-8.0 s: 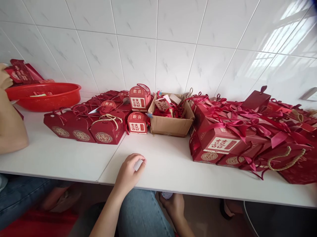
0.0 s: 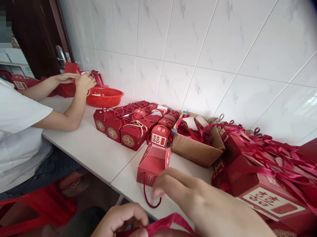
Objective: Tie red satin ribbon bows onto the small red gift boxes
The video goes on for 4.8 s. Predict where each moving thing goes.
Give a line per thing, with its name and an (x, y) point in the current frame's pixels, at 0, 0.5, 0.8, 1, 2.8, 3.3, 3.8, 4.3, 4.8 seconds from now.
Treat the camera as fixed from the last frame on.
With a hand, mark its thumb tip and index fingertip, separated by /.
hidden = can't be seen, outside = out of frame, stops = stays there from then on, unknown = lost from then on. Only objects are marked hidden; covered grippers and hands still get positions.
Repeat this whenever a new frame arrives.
small red gift box with red cord handles: (154, 165) (154, 165) (154, 165) (154, 165) (154, 165) (154, 165) (154, 165) (157, 166) (159, 169)
red satin ribbon: (166, 223) (162, 208) (187, 192) (210, 181) (208, 199) (211, 199) (205, 184) (202, 174) (198, 177)
right hand: (156, 231)/(145, 203) (142, 224)/(148, 213) (186, 179)/(201, 192) (197, 156)/(208, 168) (192, 156)/(199, 166) (195, 154)/(204, 165) (188, 144)/(198, 155) (185, 145)/(194, 155) (183, 147)/(192, 158)

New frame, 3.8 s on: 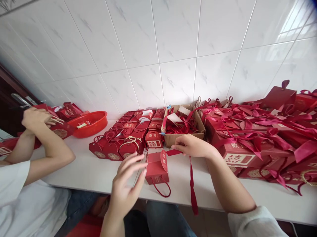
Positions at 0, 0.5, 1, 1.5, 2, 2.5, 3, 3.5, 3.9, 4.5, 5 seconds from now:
small red gift box with red cord handles: (157, 167) (160, 168) (162, 170) (162, 172) (160, 172) (161, 171) (162, 179) (164, 181) (166, 182) (166, 180) (163, 179)
red satin ribbon: (191, 171) (188, 165) (187, 167) (186, 171) (170, 170) (169, 161) (172, 173) (173, 174) (173, 175) (164, 171) (172, 171)
left hand: (145, 164)/(147, 159) (160, 161)/(163, 154) (163, 162)/(166, 157) (160, 163)/(162, 161) (155, 153)/(157, 157) (153, 169)/(150, 165) (150, 169)/(148, 169) (151, 171)/(148, 170) (152, 169)/(152, 177) (122, 174)/(119, 175) (149, 171)/(148, 183)
right hand: (173, 147)/(182, 152) (170, 149)/(180, 153) (170, 150)/(180, 155) (172, 155)/(178, 160) (158, 149)/(160, 154) (182, 143)/(183, 146) (158, 163)/(162, 166) (157, 164)/(161, 166) (157, 166)/(160, 168) (183, 179)/(180, 173) (182, 173)/(182, 173)

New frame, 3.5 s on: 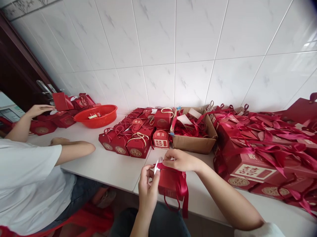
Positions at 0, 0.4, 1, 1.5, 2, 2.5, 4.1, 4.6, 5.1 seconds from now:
red satin ribbon: (180, 176) (180, 176) (170, 171) (179, 172) (176, 168) (171, 170) (170, 171) (171, 171) (167, 166)
left hand: (158, 169)/(155, 168) (160, 167)/(159, 176) (129, 167)/(125, 168) (156, 169)/(153, 181) (153, 169)/(150, 180) (152, 168)/(149, 178) (151, 175)/(149, 180) (156, 180)/(159, 193) (132, 164)/(135, 160)
right hand: (165, 163)/(169, 166) (165, 165)/(167, 167) (191, 183)/(188, 175) (190, 176)/(190, 176) (189, 168)/(185, 164) (187, 176)/(191, 172) (191, 169)/(186, 165) (188, 177)/(184, 185) (201, 163)/(200, 164)

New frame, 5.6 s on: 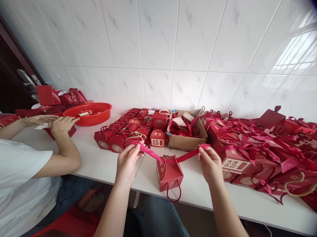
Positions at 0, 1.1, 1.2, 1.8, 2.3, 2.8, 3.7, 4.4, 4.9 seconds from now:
small red gift box with red cord handles: (169, 173) (169, 175) (170, 176) (177, 177) stops
red satin ribbon: (173, 160) (181, 151) (182, 151) (194, 154) (194, 152) (191, 151) (188, 135) (179, 146) (183, 150)
left hand: (141, 145)/(142, 145) (161, 124)/(163, 123) (162, 123)/(164, 123) (169, 125)/(171, 123) (173, 124)/(176, 121) (176, 128)/(174, 125) (191, 141)/(189, 141) (181, 137)/(177, 149) (160, 152)/(163, 144)
right hand: (200, 149)/(201, 148) (191, 129)/(190, 131) (193, 130)/(192, 131) (203, 134)/(203, 134) (203, 133)/(203, 133) (199, 131)/(198, 131) (192, 128)/(189, 138) (188, 145)/(180, 141) (212, 156)/(211, 164)

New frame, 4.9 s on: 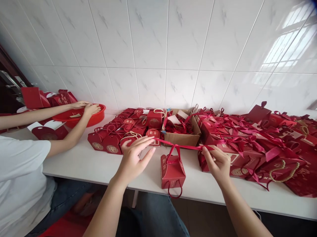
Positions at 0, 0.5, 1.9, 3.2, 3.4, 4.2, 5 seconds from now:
red satin ribbon: (176, 146) (174, 165) (177, 166) (179, 159) stops
left hand: (154, 149)/(156, 142) (141, 169)/(140, 171) (166, 161)/(159, 170) (169, 154)/(168, 156) (168, 162)/(164, 171) (172, 152)/(173, 155) (173, 160)/(173, 162)
right hand: (204, 150)/(202, 158) (220, 180)/(223, 177) (187, 167)/(195, 175) (181, 159)/(180, 163) (181, 158)/(178, 163) (177, 161)/(177, 168) (179, 162)/(179, 162)

